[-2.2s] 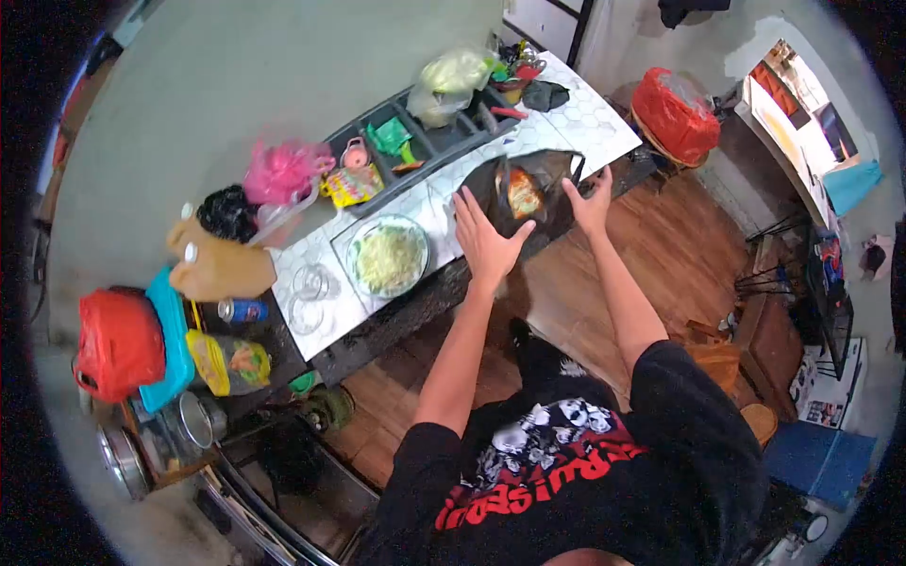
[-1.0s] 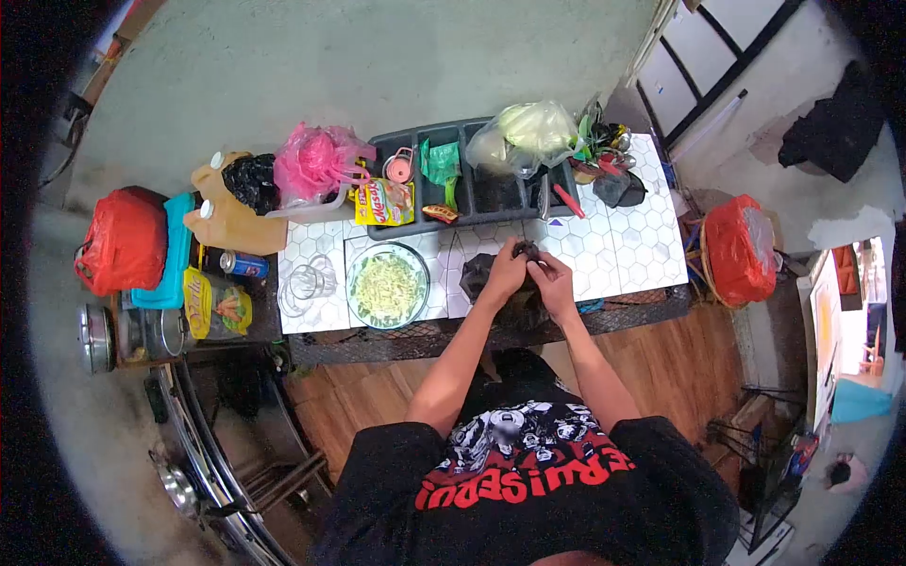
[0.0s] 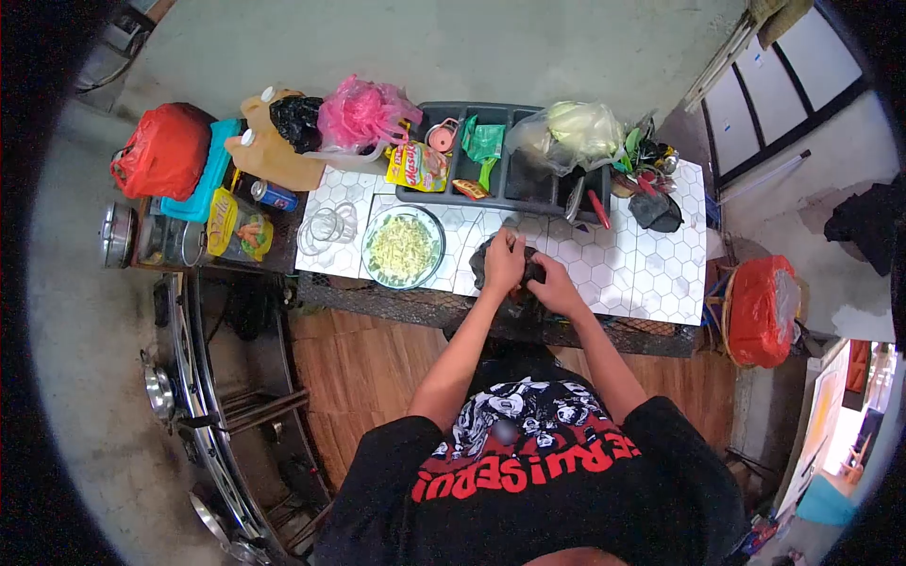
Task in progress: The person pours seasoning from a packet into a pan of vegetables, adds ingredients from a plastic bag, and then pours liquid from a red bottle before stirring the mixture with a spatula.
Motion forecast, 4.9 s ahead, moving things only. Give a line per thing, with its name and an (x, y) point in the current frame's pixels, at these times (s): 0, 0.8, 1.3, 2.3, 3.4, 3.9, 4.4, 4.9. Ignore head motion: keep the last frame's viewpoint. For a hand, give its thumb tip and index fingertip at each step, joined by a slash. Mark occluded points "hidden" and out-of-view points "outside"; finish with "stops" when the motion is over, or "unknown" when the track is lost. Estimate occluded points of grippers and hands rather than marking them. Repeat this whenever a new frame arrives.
black plastic bag: (512, 272) (515, 277) (499, 258) hidden hidden hidden hidden hidden
left hand: (522, 236)/(511, 245) (495, 225)/(486, 231) (463, 255)/(458, 249) (272, 411)/(283, 416) (171, 441)/(177, 439) (171, 432)/(180, 434) (170, 432)/(178, 433) (169, 432)/(173, 431)
right hand: (530, 286)/(527, 268) (548, 291)/(551, 284) (525, 262)/(522, 241) (260, 387)/(270, 384) (150, 373)/(146, 369) (140, 378)/(139, 376) (140, 367)/(143, 361) (138, 377)/(137, 378)

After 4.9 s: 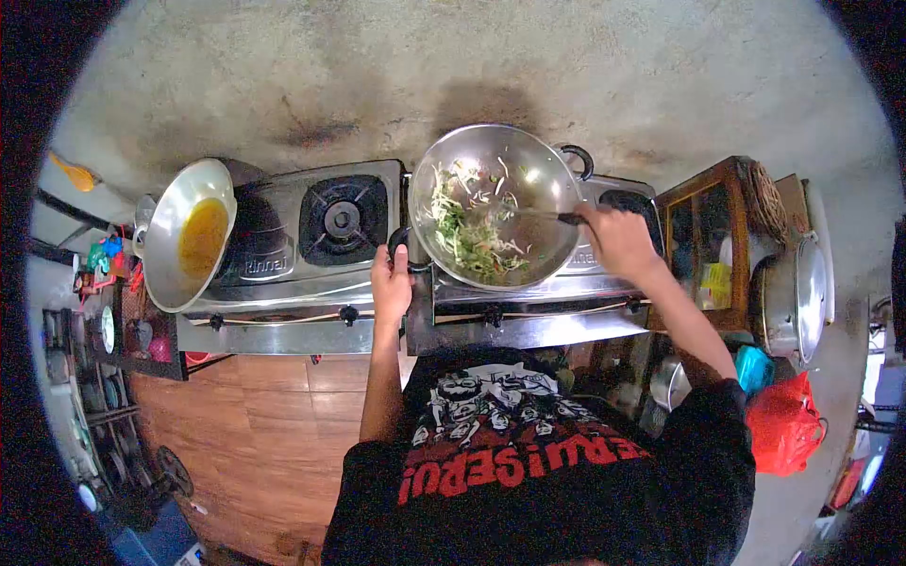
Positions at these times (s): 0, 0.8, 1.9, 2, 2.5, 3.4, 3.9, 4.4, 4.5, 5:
metal spatula with black handle: (542, 215) (525, 223) (535, 259) (522, 243) (550, 204) (508, 155) (523, 195) (552, 177) (564, 170) (523, 189)
left hand: (400, 245)/(403, 251) (401, 243)/(402, 250) (403, 244)/(400, 246) (403, 244)/(401, 245) (402, 242)/(396, 240) (387, 213)/(377, 209) (386, 214)/(378, 212) (386, 220)/(378, 217) (386, 220)/(380, 219) (387, 223)/(383, 223)
right hand: (582, 229)/(576, 206) (573, 237)/(562, 215) (569, 262)/(558, 243) (559, 262)/(549, 244) (592, 217)/(588, 207) (552, 174)/(542, 159) (563, 190)/(551, 176) (585, 185)/(581, 173) (590, 186)/(590, 176) (559, 190)/(555, 178)

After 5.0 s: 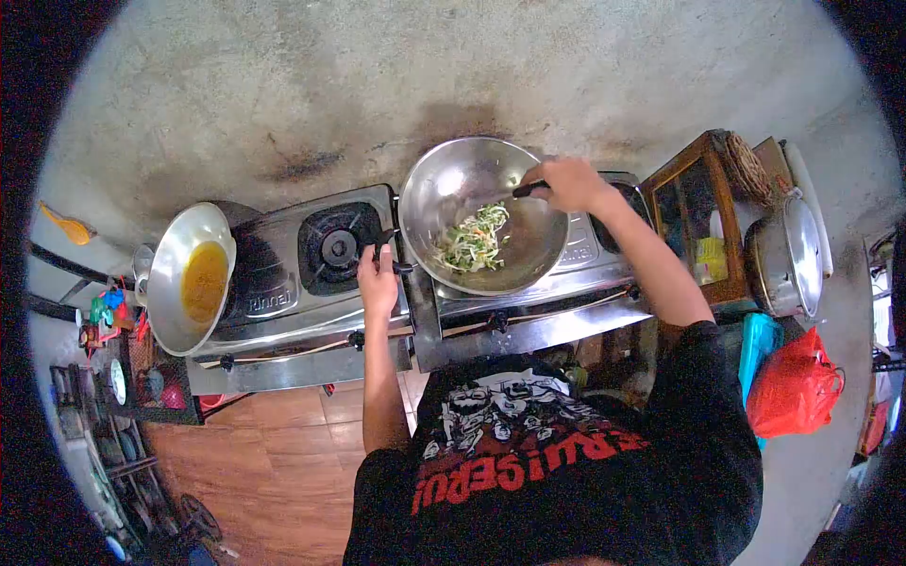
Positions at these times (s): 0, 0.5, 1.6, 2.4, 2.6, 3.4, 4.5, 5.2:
metal spatula with black handle: (510, 194) (522, 238) (551, 246) (559, 174) (528, 210) (497, 187) (559, 235) (548, 224)
left hand: (384, 244)/(380, 245) (388, 250)/(383, 252) (394, 252)/(384, 252) (397, 250)/(384, 248) (394, 251)/(395, 259) (397, 250)/(382, 249) (395, 252)/(384, 252) (394, 251)/(395, 260)
right hand: (544, 190)/(539, 179) (555, 250)/(547, 237) (593, 250)/(586, 245) (588, 175)/(583, 170) (570, 198)/(556, 194) (534, 173)/(523, 171) (603, 225)/(583, 218) (565, 233)/(550, 221)

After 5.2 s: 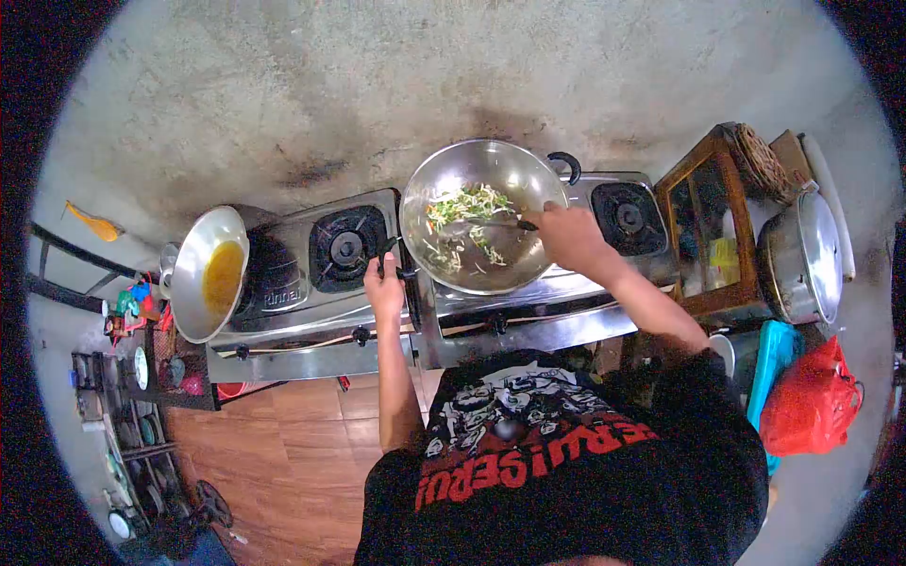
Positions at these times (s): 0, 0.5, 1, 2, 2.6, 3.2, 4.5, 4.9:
metal spatula with black handle: (510, 221) (528, 223) (515, 178) (538, 216) (547, 216) stops
dark sauce bottle with red cap: hidden hidden hidden hidden (148, 309) (148, 309) (104, 342) (233, 456)
left hand: (387, 251)/(391, 260) (389, 266)/(394, 275) (389, 269)/(388, 273) (378, 393)/(391, 397) (277, 447)/(259, 433) (163, 378)/(165, 378) (110, 336)/(104, 337) (243, 469)/(229, 444)
right hand: (549, 232)/(535, 220) (581, 225)/(562, 215) (553, 199)/(536, 178) (579, 229)/(583, 224) (279, 425)/(279, 436) (190, 404)/(200, 412) (191, 432)/(193, 425) (276, 484)/(249, 459)

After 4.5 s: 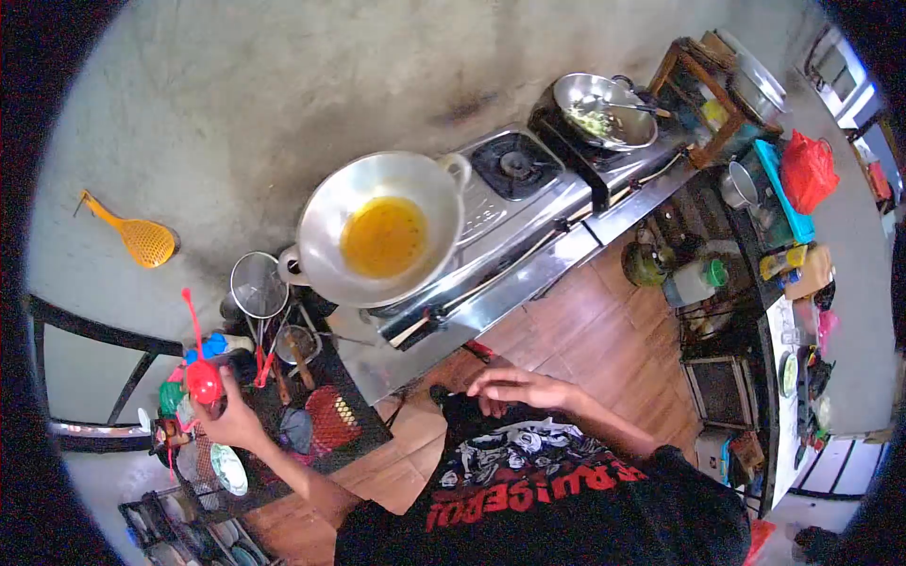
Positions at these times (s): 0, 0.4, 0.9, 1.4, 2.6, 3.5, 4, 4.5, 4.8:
metal spatula with black handle: (627, 106) (627, 106) (627, 106) (627, 106) (593, 92) (592, 96) (596, 93) (602, 99) (608, 111)
dark sauce bottle with red cap: (207, 386) (630, 294) (732, 278) (727, 217) (652, 76) (628, 61) (626, 66) (631, 71) (647, 74)
left hand: (221, 368)/(201, 383) (644, 302)/(625, 277) (740, 278)/(741, 248) (679, 125)/(675, 110) (620, 77)/(616, 72) (605, 84)/(600, 83) (605, 85)/(599, 83) (609, 99)/(601, 98) (616, 121)/(607, 125)
right hand: (489, 393)/(472, 395) (657, 311)/(611, 325) (739, 275)/(723, 265) (739, 215)/(728, 206) (656, 72)/(649, 73) (623, 63)/(624, 59) (623, 65)/(623, 64) (643, 67)/(629, 70) (657, 71)/(642, 74)

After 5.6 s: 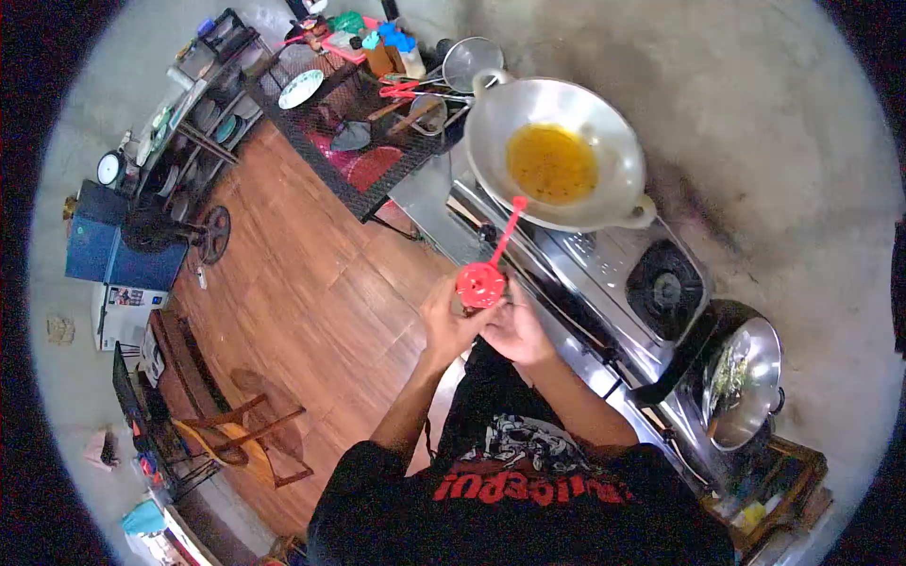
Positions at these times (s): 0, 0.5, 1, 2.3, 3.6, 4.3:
metal spatula with black handle: hidden hidden (738, 392) (757, 408) (746, 436) (765, 384)
dark sauce bottle with red cap: (478, 289) (404, 182) (419, 175) stops
left hand: (499, 301)/(472, 271) (419, 185)/(401, 172) (439, 238)/(424, 234) (715, 344)/(701, 335) (712, 341)/(699, 327) (714, 342)/(701, 327)
right hand: (516, 272)/(483, 279) (470, 264)/(455, 266) (720, 424)/(721, 423) (766, 433)/(771, 423) (761, 451)/(762, 442) (782, 405)/(783, 401)

